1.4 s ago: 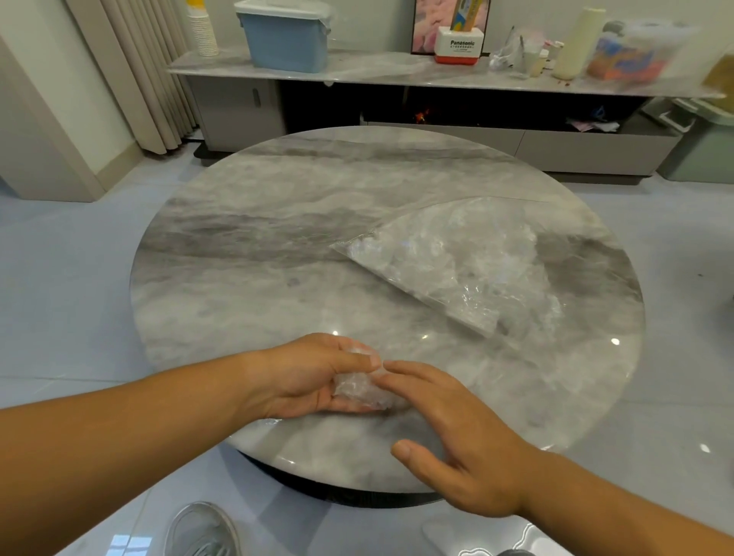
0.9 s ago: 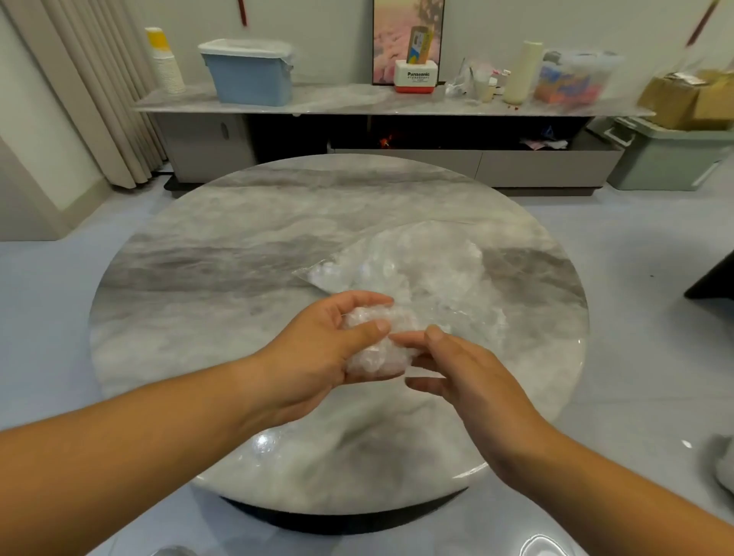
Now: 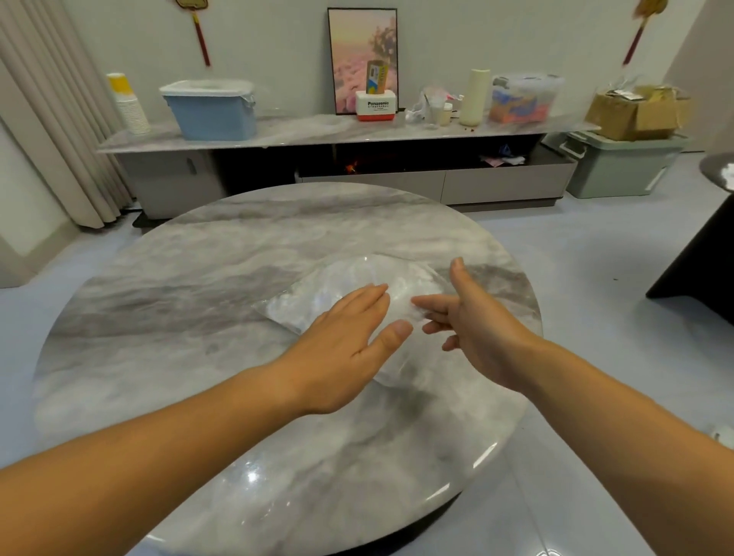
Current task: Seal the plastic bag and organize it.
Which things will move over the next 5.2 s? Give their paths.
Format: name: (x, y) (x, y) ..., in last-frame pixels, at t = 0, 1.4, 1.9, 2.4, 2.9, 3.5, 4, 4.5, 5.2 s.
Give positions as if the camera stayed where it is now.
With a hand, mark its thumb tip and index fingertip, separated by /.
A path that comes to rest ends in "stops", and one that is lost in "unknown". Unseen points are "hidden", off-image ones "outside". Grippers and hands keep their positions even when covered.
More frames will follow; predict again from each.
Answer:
clear plastic bag with white filling: (365, 304) (347, 334) (341, 332) (333, 330) (329, 349) (338, 341) (347, 342) stops
left hand: (405, 326)/(392, 287) (366, 388)/(357, 386) (346, 400)/(338, 400) (326, 427)/(316, 424) (291, 432)/(282, 430) (295, 461)/(300, 430) (319, 458)/(334, 395) (323, 474)/(344, 393) (335, 439)/(324, 436)
right hand: (455, 259)/(409, 299) (375, 342)/(366, 323) (346, 352)/(354, 321) (332, 330)/(327, 289) (319, 358)/(317, 330) (326, 379)/(324, 360) (351, 374)/(355, 406) (353, 421)/(350, 426) (353, 446)/(349, 422)

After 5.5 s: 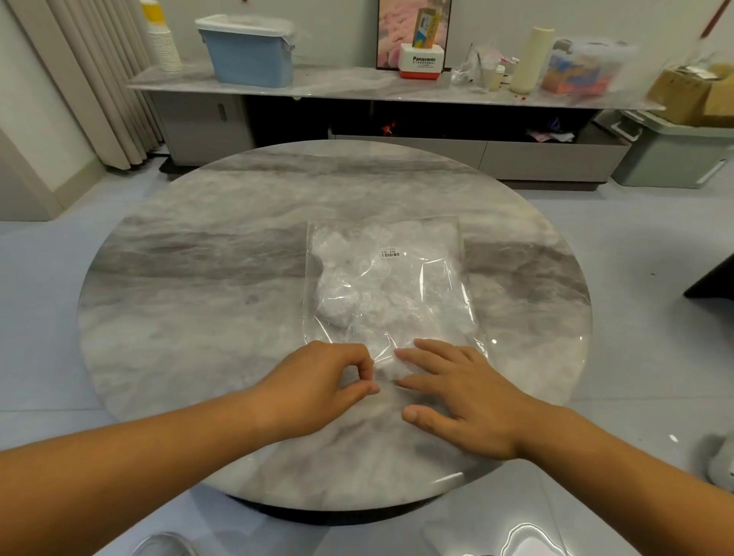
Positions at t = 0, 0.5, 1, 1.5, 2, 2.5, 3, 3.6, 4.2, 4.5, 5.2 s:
left hand: (383, 385)/(368, 380) (375, 370)/(365, 374) (376, 368)/(366, 372) (371, 365)/(363, 368) (361, 350)/(348, 358) (346, 350)/(338, 359) (342, 353)/(325, 353) (395, 418)/(395, 352) (377, 422)/(392, 362) (369, 424)/(368, 350) (355, 417)/(366, 353)
right hand: (404, 407)/(390, 377) (413, 390)/(404, 386) (410, 401)/(415, 378) (409, 391)/(415, 378) (440, 360)/(441, 365) (455, 355)/(457, 369) (445, 361)/(461, 371) (444, 371)/(448, 362) (434, 404)/(434, 346) (448, 401)/(454, 344) (372, 414)/(365, 355)

